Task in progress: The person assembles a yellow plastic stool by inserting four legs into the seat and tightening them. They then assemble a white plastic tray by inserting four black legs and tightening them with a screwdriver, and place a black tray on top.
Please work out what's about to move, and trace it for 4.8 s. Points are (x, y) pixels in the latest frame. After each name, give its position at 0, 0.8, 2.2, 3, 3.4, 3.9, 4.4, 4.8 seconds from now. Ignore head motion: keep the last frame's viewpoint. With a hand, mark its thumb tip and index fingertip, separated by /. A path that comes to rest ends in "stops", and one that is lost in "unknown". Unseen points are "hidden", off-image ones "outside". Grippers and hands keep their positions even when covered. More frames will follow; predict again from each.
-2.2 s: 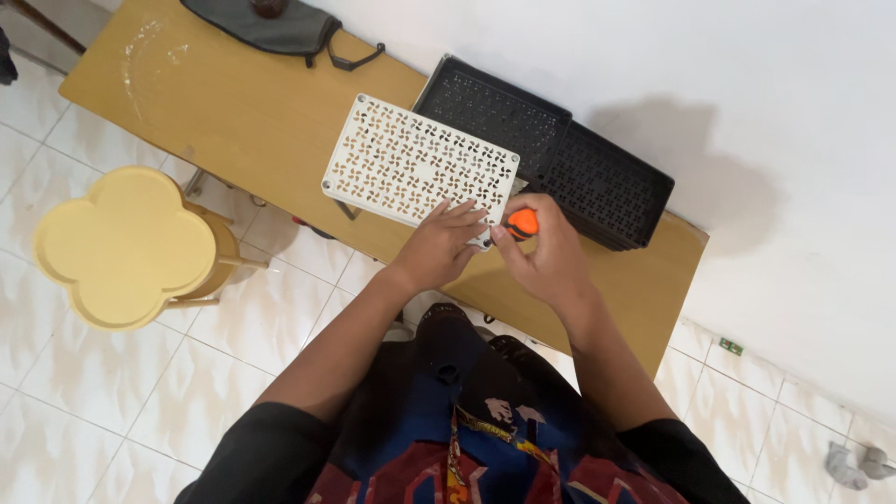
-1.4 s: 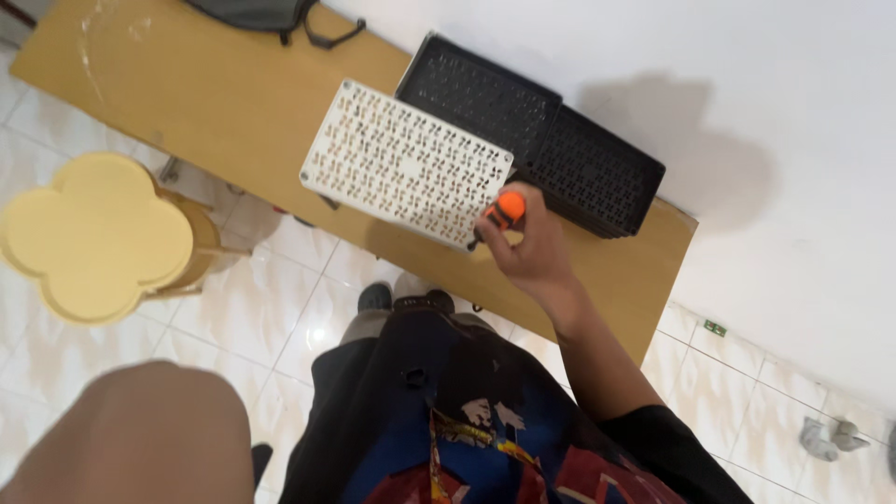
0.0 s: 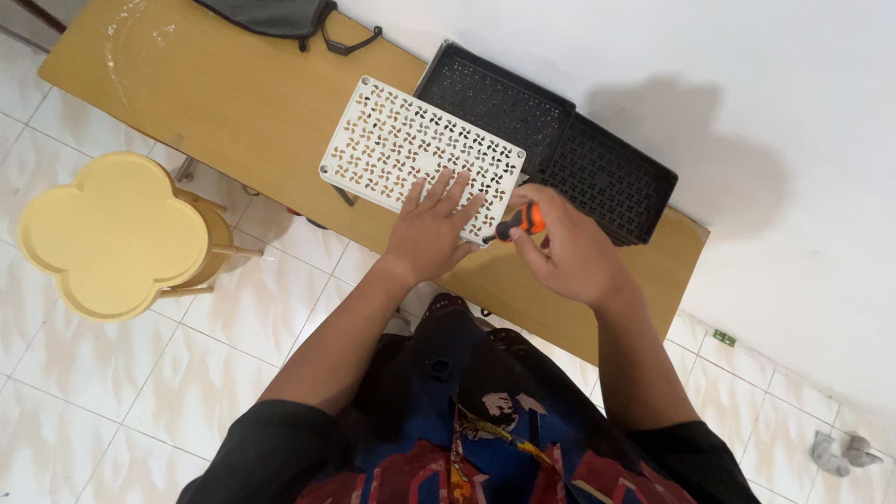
white perforated tray with black legs: (424, 161) (425, 164) (431, 167) (433, 169) (459, 214) (462, 224) stops
orange and black screwdriver: (522, 221) (579, 143) (553, 130) (575, 128) (533, 120) (397, 117) (396, 144) (397, 133)
left hand: (474, 248)/(479, 196) (474, 249)/(481, 199) (476, 253)/(484, 204) (365, 132)/(332, 96) (388, 204)/(361, 150) (393, 209)/(367, 167) stops
right hand: (508, 232)/(521, 189) (543, 152)/(546, 142) (528, 138)/(550, 94) (545, 145)/(559, 124) (498, 139)/(513, 118) (380, 146)/(387, 123) (365, 161)/(386, 141) (372, 163)/(374, 152)

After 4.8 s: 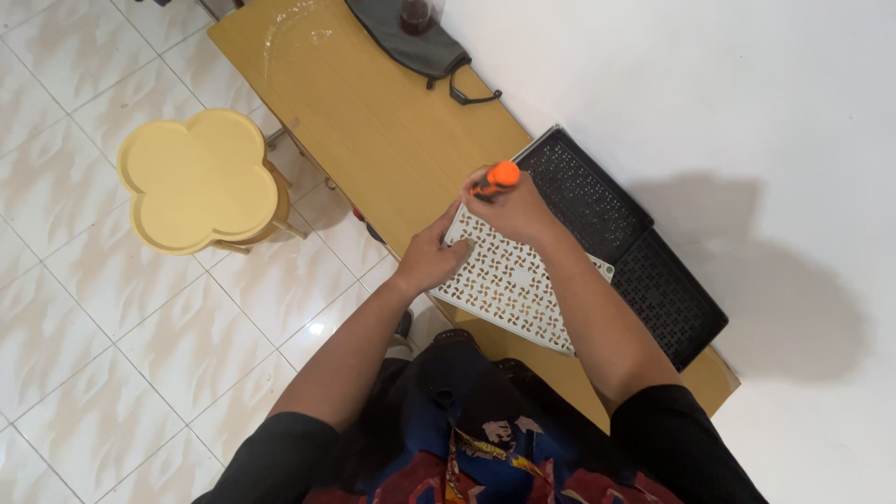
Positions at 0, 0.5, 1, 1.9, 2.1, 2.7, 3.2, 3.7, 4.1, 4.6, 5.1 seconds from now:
white perforated tray with black legs: (521, 279) (519, 277) (513, 264) (517, 234) (518, 238) (524, 236) (533, 248) (502, 240) (494, 228) (442, 205) (424, 220)
orange and black screwdriver: (494, 181) (510, 168) (552, 184) (439, 209) (443, 206) (450, 200) (487, 179) (657, 302) (625, 363) (615, 357) (625, 357)
left hand: (466, 246)/(455, 203) (467, 245)/(457, 201) (452, 215)/(460, 188) (427, 236)/(435, 221) (432, 242)/(439, 223) (439, 237)/(444, 216) (443, 237)/(448, 218) (414, 229)/(421, 214) (408, 218)/(418, 216) (356, 193)/(364, 219) (354, 209)/(359, 227)
right hand: (464, 198)/(469, 189) (475, 192)/(479, 177) (497, 189)/(505, 174) (420, 233)/(427, 222) (417, 216)/(436, 214) (438, 226)/(439, 219) (464, 220)/(482, 222) (599, 322)/(615, 341) (598, 385)/(606, 395) (611, 389)/(611, 386) (533, 343)/(548, 308)

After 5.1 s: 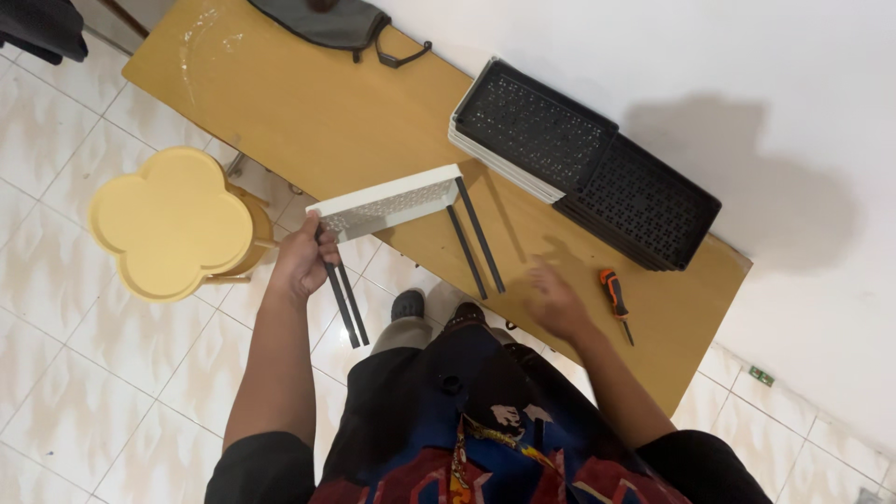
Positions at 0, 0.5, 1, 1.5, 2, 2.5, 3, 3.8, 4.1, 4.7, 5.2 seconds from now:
white perforated tray with black legs: (386, 204) (400, 212) (434, 203) (436, 192) (435, 189) (409, 191) (409, 191) (385, 194) (378, 200) (369, 203) (385, 212)
black perforated tray: (536, 129) (536, 129) (536, 129) (536, 129) (536, 129) (536, 129) (547, 136) (379, 139) (361, 148) (361, 161) (366, 167)
left hand: (312, 211)/(322, 229) (332, 208)/(343, 219) (339, 206)/(351, 202) (376, 181)/(372, 173) (361, 179)/(358, 173) (346, 184)/(306, 158) (414, 266)/(413, 249) (446, 251)/(443, 235) (445, 251)/(446, 240) (448, 253)/(444, 252) (286, 153)/(300, 142)
right hand: (527, 301)/(535, 262) (502, 269)/(477, 256) (514, 191)/(515, 185) (524, 174)/(527, 168) (515, 176)/(520, 176) (537, 193)/(543, 180) (579, 207)/(583, 200) (464, 234)/(468, 222) (438, 243)/(442, 233) (434, 248)/(437, 235) (440, 250)/(445, 241)

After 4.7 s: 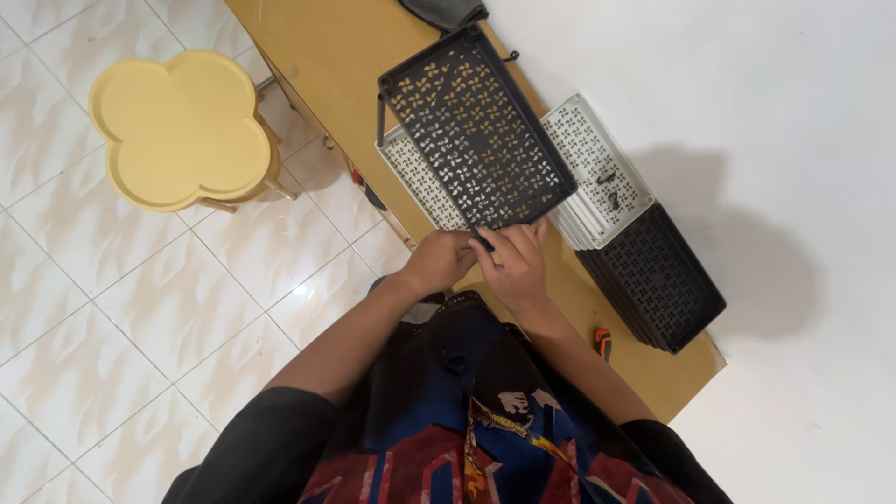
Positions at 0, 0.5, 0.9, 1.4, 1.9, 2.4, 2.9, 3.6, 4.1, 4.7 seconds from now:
white perforated tray with black legs: (426, 179) (439, 193) (450, 194) (448, 199) (455, 198) (447, 201) (450, 179) (426, 181) (414, 171) (408, 172)
black perforated tray: (477, 136) (479, 143) (490, 145) (474, 159) (475, 168) (470, 161) (484, 144) (443, 131) (432, 135) (424, 129)
left hand: (478, 252)/(473, 251) (357, 104)/(368, 99) (378, 127)/(393, 140) (359, 161)/(372, 183) (354, 176)/(371, 192) (349, 141)/(359, 146) (452, 217)/(402, 170) (365, 152)/(360, 127) (402, 243)/(421, 218) (425, 227)/(445, 231)
right hand: (473, 243)/(482, 231) (478, 247)/(488, 240) (516, 234)/(525, 226) (543, 225)/(509, 222) (528, 245)/(510, 232) (506, 237)/(478, 235) (520, 216)/(498, 218) (474, 211)/(463, 211) (446, 226)/(441, 231) (443, 224)/(440, 229)

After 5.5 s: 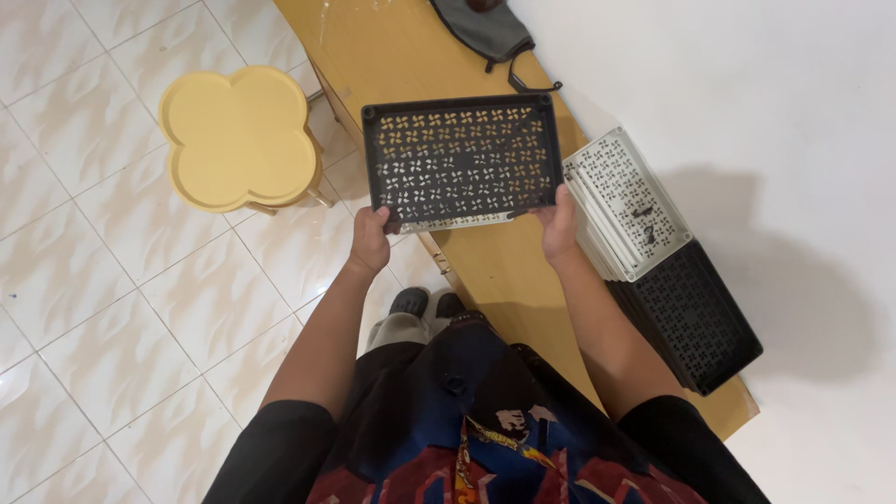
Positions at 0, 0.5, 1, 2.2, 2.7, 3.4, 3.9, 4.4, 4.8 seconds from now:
white perforated tray with black legs: (455, 189) (452, 193) (465, 194) (486, 203) (486, 203) (486, 203) (486, 203) (486, 203) (471, 189)
black perforated tray: (463, 161) (461, 168) (474, 162) (484, 163) (486, 168) (485, 168) (492, 166) (478, 162) (463, 133)
left hand: (382, 209)/(399, 220) (374, 217)/(390, 214) (382, 188)/(397, 183) (446, 120)/(420, 73) (449, 165)/(443, 124) (468, 170)/(427, 99) (416, 138)/(399, 106) (452, 250)/(443, 232) (431, 168)/(430, 173)
right hand: (566, 185)/(537, 186) (563, 200)/(537, 191) (558, 220)/(545, 202) (533, 157)/(584, 126) (540, 160)/(587, 133) (533, 165)/(587, 129) (575, 153)/(597, 134) (524, 298)/(521, 292) (519, 318)/(517, 313)

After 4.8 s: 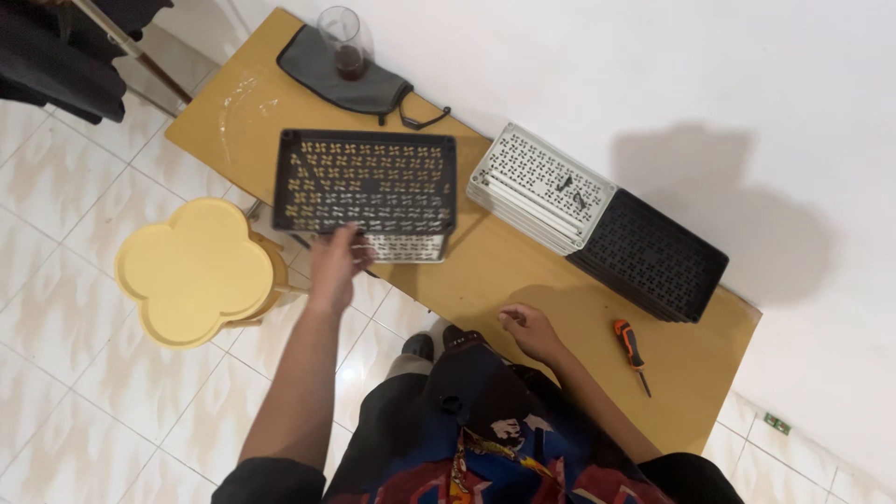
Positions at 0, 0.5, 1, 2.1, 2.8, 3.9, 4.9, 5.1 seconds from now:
white perforated tray with black legs: (386, 230) (350, 217) (321, 193) (282, 161) (305, 154) stops
black perforated tray: (367, 182) (339, 168) (282, 141) (224, 94) (240, 81) stops
white perforated tray holding white rods: (546, 183) (546, 183) (546, 183) (546, 183) (546, 183) (573, 168) (594, 183) (525, 218)
left hand: (351, 225)/(354, 229) (392, 227)/(391, 232) (319, 205)/(317, 195) (266, 156)/(262, 149) (397, 290)/(393, 277) (434, 304)/(430, 292) (444, 291)/(437, 273) (426, 265)/(422, 253)
right hand: (503, 319)/(501, 315) (493, 318)/(493, 314) (486, 312)/(485, 307) (489, 313)/(489, 308) (520, 277)/(521, 272) (581, 233)/(586, 228) (576, 273)/(578, 270) (545, 294)/(546, 293)

